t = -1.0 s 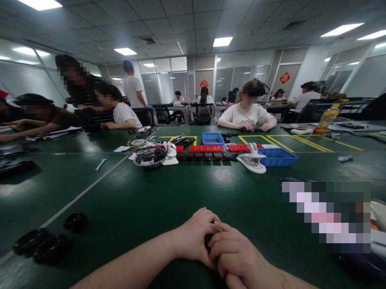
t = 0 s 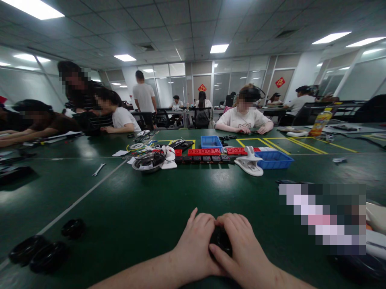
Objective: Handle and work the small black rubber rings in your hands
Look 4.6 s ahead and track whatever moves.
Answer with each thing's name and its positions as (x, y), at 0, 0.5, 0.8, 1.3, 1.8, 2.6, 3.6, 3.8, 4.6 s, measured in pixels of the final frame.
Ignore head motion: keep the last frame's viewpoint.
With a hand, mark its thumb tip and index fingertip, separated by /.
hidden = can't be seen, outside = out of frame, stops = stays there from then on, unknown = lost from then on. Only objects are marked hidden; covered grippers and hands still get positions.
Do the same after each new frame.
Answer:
small black rubber ring: (220, 242) (213, 244) (212, 245) (221, 246) (220, 248) (213, 249) (217, 245) (214, 249) (219, 250)
left hand: (231, 274)/(222, 228) (218, 266)/(220, 239) (217, 267)/(217, 241) (225, 282)/(221, 229) (225, 270)/(223, 238) (219, 280)/(225, 247) (220, 264)/(222, 238) (217, 272)/(222, 246) (225, 288)/(226, 229)
right hand: (216, 244)/(215, 232) (219, 253)/(207, 249) (226, 265)/(210, 274) (218, 254)/(212, 228) (218, 247)/(212, 238) outside (221, 250)/(211, 240) (228, 267)/(213, 269) (213, 254)/(211, 236)

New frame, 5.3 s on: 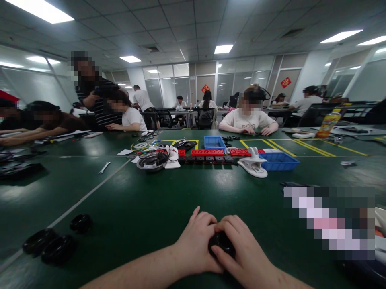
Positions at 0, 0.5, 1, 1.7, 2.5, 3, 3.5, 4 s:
small black rubber ring: (221, 246) (216, 243) (224, 247) (221, 247) (221, 254) (224, 246) (220, 249) (216, 246)
left hand: (225, 270)/(224, 235) (220, 279)/(225, 248) (228, 283)/(230, 228) (221, 268)/(223, 242) (225, 287)/(233, 233) (233, 282)/(229, 239) (221, 272)/(224, 244) (220, 270)/(225, 247)
right hand: (220, 246)/(216, 239) (227, 271)/outside (215, 259)/(214, 231) (223, 253)/(214, 242) (222, 273)/(210, 253) (218, 249)/(219, 241) (221, 255)/(212, 248) (216, 275)/(215, 288)

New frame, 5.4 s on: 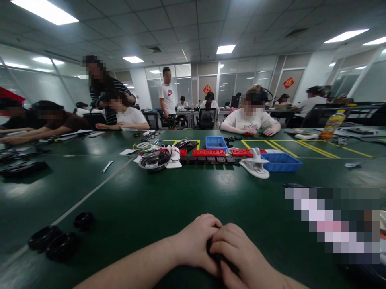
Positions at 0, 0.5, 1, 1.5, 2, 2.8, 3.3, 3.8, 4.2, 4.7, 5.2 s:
small black rubber ring: (220, 251) (223, 256) (222, 247) (217, 246) (215, 242) (215, 213) (212, 211) (210, 214) (214, 210) stops
left hand: (221, 275)/(225, 247) (226, 285)/(232, 231) (227, 276)/(224, 238) (218, 269)/(223, 246) (219, 270)/(224, 247) (220, 227)/(212, 213) (214, 223)/(214, 208) (216, 228)/(215, 207) (219, 230)/(212, 203) (217, 223)/(211, 210) (215, 225)/(214, 208)
right hand: (225, 263)/(211, 260) (222, 271)/(211, 242) (216, 249)/(221, 240) (227, 259)/(211, 248) (232, 260)/(226, 283) (211, 214)/(213, 208) (217, 217)/(205, 207) (219, 215)/(208, 222) (210, 211)/(214, 200) (210, 211)/(214, 205) (215, 214)/(209, 207)

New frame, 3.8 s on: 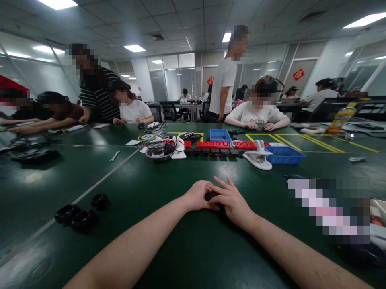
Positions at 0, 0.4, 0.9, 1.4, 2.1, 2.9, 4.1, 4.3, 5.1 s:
left hand: (219, 211)/(219, 193) (223, 212)/(216, 189) (220, 206)/(215, 195) (219, 208)/(217, 194) (219, 214)/(222, 195) (222, 210)/(218, 196) (229, 219)/(218, 202) (227, 216)/(219, 202) (221, 219)/(221, 209)
right hand: (223, 199)/(212, 205) (214, 195)/(218, 186) (215, 195)/(218, 190) (219, 197)/(214, 191) (227, 201)/(216, 207) (218, 199)/(216, 193) (219, 204)/(222, 200) (219, 205)/(221, 200) (232, 213)/(217, 221)

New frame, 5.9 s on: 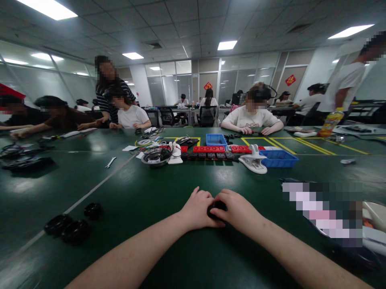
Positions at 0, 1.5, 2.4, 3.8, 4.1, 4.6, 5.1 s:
left hand: (225, 229)/(219, 205) (227, 235)/(221, 210) (221, 230)/(223, 213) (229, 225)/(218, 209) (226, 225)/(217, 208) (218, 230)/(219, 215) (221, 233)/(222, 198)
right hand: (214, 209)/(215, 208) (216, 216)/(218, 211) (225, 221)/(208, 213) (216, 208)/(222, 205) (215, 209)/(219, 204) (229, 219)/(210, 226) (214, 211)/(208, 197)

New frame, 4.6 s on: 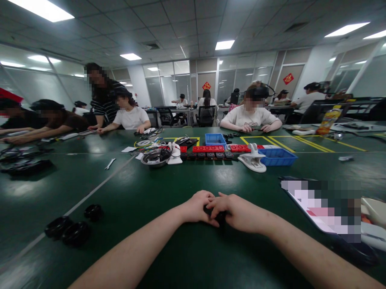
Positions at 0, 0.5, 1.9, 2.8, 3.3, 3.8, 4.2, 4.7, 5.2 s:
left hand: (218, 229)/(219, 214) (222, 232)/(222, 197) (218, 231)/(220, 214) (225, 229)/(217, 210) (225, 230)/(220, 209) (218, 229)/(219, 215) (220, 232)/(224, 198) (227, 228)/(217, 209) (223, 227)/(220, 206)
right hand: (229, 217)/(210, 225) (214, 210)/(208, 196) (227, 220)/(215, 233) (217, 216)/(215, 210) (218, 217)/(214, 210) (225, 219)/(211, 232) (222, 211)/(207, 211) (214, 215)/(215, 207) (216, 216)/(212, 206)

